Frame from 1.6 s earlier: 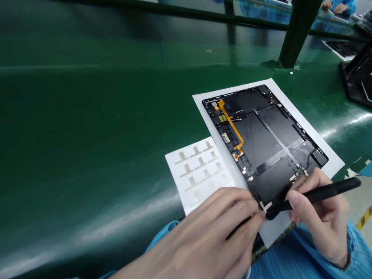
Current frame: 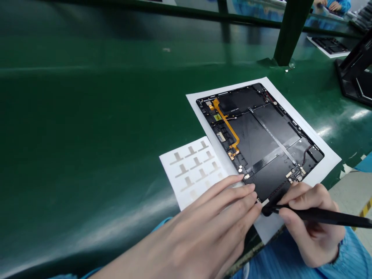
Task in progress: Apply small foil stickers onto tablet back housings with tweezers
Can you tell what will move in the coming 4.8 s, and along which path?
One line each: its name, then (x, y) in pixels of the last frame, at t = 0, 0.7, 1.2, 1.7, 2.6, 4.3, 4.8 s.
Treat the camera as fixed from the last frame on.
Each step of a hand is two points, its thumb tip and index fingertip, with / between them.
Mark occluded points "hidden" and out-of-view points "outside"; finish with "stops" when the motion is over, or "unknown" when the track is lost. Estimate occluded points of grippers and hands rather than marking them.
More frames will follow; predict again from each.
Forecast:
black tweezers: (323, 216) (313, 209) (311, 192) (305, 194) (305, 185) (308, 198) (315, 175)
small T-shaped foil sticker: (264, 203) (264, 203) (264, 203) (264, 203) (264, 203) (264, 203) (258, 187)
left hand: (250, 229)/(264, 214) (248, 230)/(258, 220) (254, 232)/(257, 221) (246, 236)/(262, 222) (257, 223)/(257, 221) (257, 236)/(255, 223) (268, 188)/(262, 187)
right hand: (276, 213)/(287, 225) (275, 215)/(282, 221) (280, 204)/(290, 206) (270, 206)/(282, 211) (276, 194)/(283, 200) (272, 206)/(283, 214) (290, 175)/(293, 186)

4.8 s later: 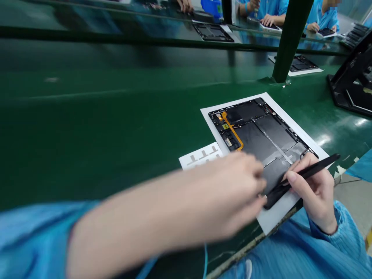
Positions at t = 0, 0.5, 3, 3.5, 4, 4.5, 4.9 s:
black tweezers: (307, 172) (296, 168) (246, 74) (239, 62) (230, 48) (314, 149) (297, 132)
black tablet housing on white liner: (262, 144) (257, 142) (37, 27) stops
black tablet housing on white liner: (298, 64) (298, 64) (298, 64) (263, 60) (241, 53) (264, 137) (260, 147)
small white sheet of foil stickers: (203, 160) (203, 160) hidden (224, 173) (217, 174) (222, 186) (222, 186)
left hand: (266, 183)/(262, 186) (237, 107)/(228, 106) unknown
right hand: (286, 173)/(289, 183) (277, 167)/(284, 175) (243, 83)/(246, 79) (246, 74)/(250, 69) (230, 64)/(235, 62) (307, 154)/(299, 159) (276, 129)/(280, 160)

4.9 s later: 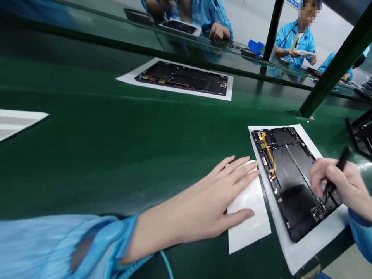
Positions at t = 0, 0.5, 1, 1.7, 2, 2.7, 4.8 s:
black tweezers: (337, 174) (276, 173) (275, 172) (285, 169) (346, 224) (335, 239) (333, 234)
small T-shaped foil sticker: hidden hidden (254, 208) (261, 206) (292, 226) (283, 238) (282, 237)
left hand: (251, 208)/(260, 173) (262, 212)/(261, 176) (265, 212)/(263, 178) (257, 211)/(264, 171) (275, 235)/(280, 232) (278, 249)/(285, 252) (264, 278)/(272, 268)
right hand: (319, 167)/(312, 195) (257, 181)/(264, 183) (259, 179)/(266, 184) (264, 181)/(276, 187) (312, 219)/(323, 228) (305, 222)/(314, 246) (301, 224)/(310, 242)

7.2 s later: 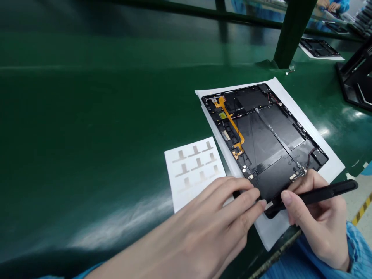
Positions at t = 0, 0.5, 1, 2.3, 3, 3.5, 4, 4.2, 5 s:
black tweezers: (314, 196) (321, 211) (317, 206) (311, 191) (316, 188) (310, 178) (310, 178) (313, 179) (312, 168)
small T-shaped foil sticker: (269, 205) (269, 205) (269, 205) (269, 205) (269, 205) (269, 205) (269, 205) (269, 205) (260, 184)
left hand: (253, 211)/(267, 209) (251, 216)/(264, 210) (249, 218)/(261, 208) (257, 223)/(268, 211) (254, 225)/(261, 215) (262, 226)/(265, 214) unknown
right hand: (279, 190)/(292, 216) (273, 208)/(287, 221) (274, 210)/(285, 219) (278, 199)/(287, 201) (286, 192)/(291, 197) (282, 183)/(287, 190) (282, 184)/(286, 193) (287, 180)/(289, 191) (297, 165)/(293, 176)

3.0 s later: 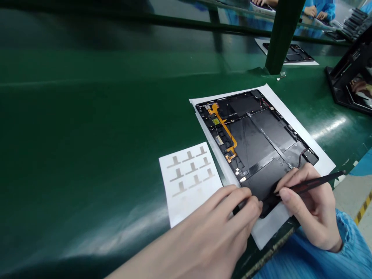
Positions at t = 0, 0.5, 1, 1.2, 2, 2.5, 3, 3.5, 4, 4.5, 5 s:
black tweezers: (306, 186) (300, 177) (301, 177) (303, 178) (305, 168) (310, 167) (306, 167) (293, 157) (230, 57) (207, 54) hidden
black tablet housing on white liner: (256, 146) (256, 146) (256, 146) (256, 146) (263, 144) (249, 119) (147, 37) hidden hidden hidden hidden
black tablet housing on white liner: (291, 53) (291, 53) (291, 53) (291, 53) (291, 53) (291, 53) (291, 53) (291, 53) (253, 51) (241, 54) hidden
small T-shaped foil sticker: (259, 204) (259, 204) (259, 204) (259, 204) (257, 187) (238, 168) hidden hidden hidden hidden hidden
right hand: (278, 192)/(283, 197) (274, 184)/(279, 190) (274, 185)/(278, 193) (280, 180)/(281, 190) (289, 166)/(287, 177) (295, 165)/(289, 176) (292, 164)/(286, 178) (280, 143)/(279, 166) (226, 69)/(229, 62) (208, 62)/(212, 55) unknown

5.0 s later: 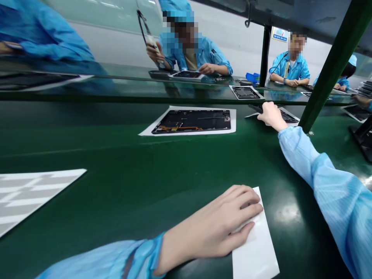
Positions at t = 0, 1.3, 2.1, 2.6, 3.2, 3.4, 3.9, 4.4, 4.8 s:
black tweezers: hidden (281, 207) (265, 199) (263, 200) (314, 212) (357, 244) outside outside outside
small T-shaped foil sticker: hidden hidden (254, 235) (254, 237) (276, 250) (301, 238) (297, 272) (295, 278) (296, 278)
left hand: (250, 221)/(261, 220) (248, 245)/(263, 203) (263, 250)/(264, 201) (263, 250)/(263, 205) (261, 259)/(269, 213) outside outside outside outside

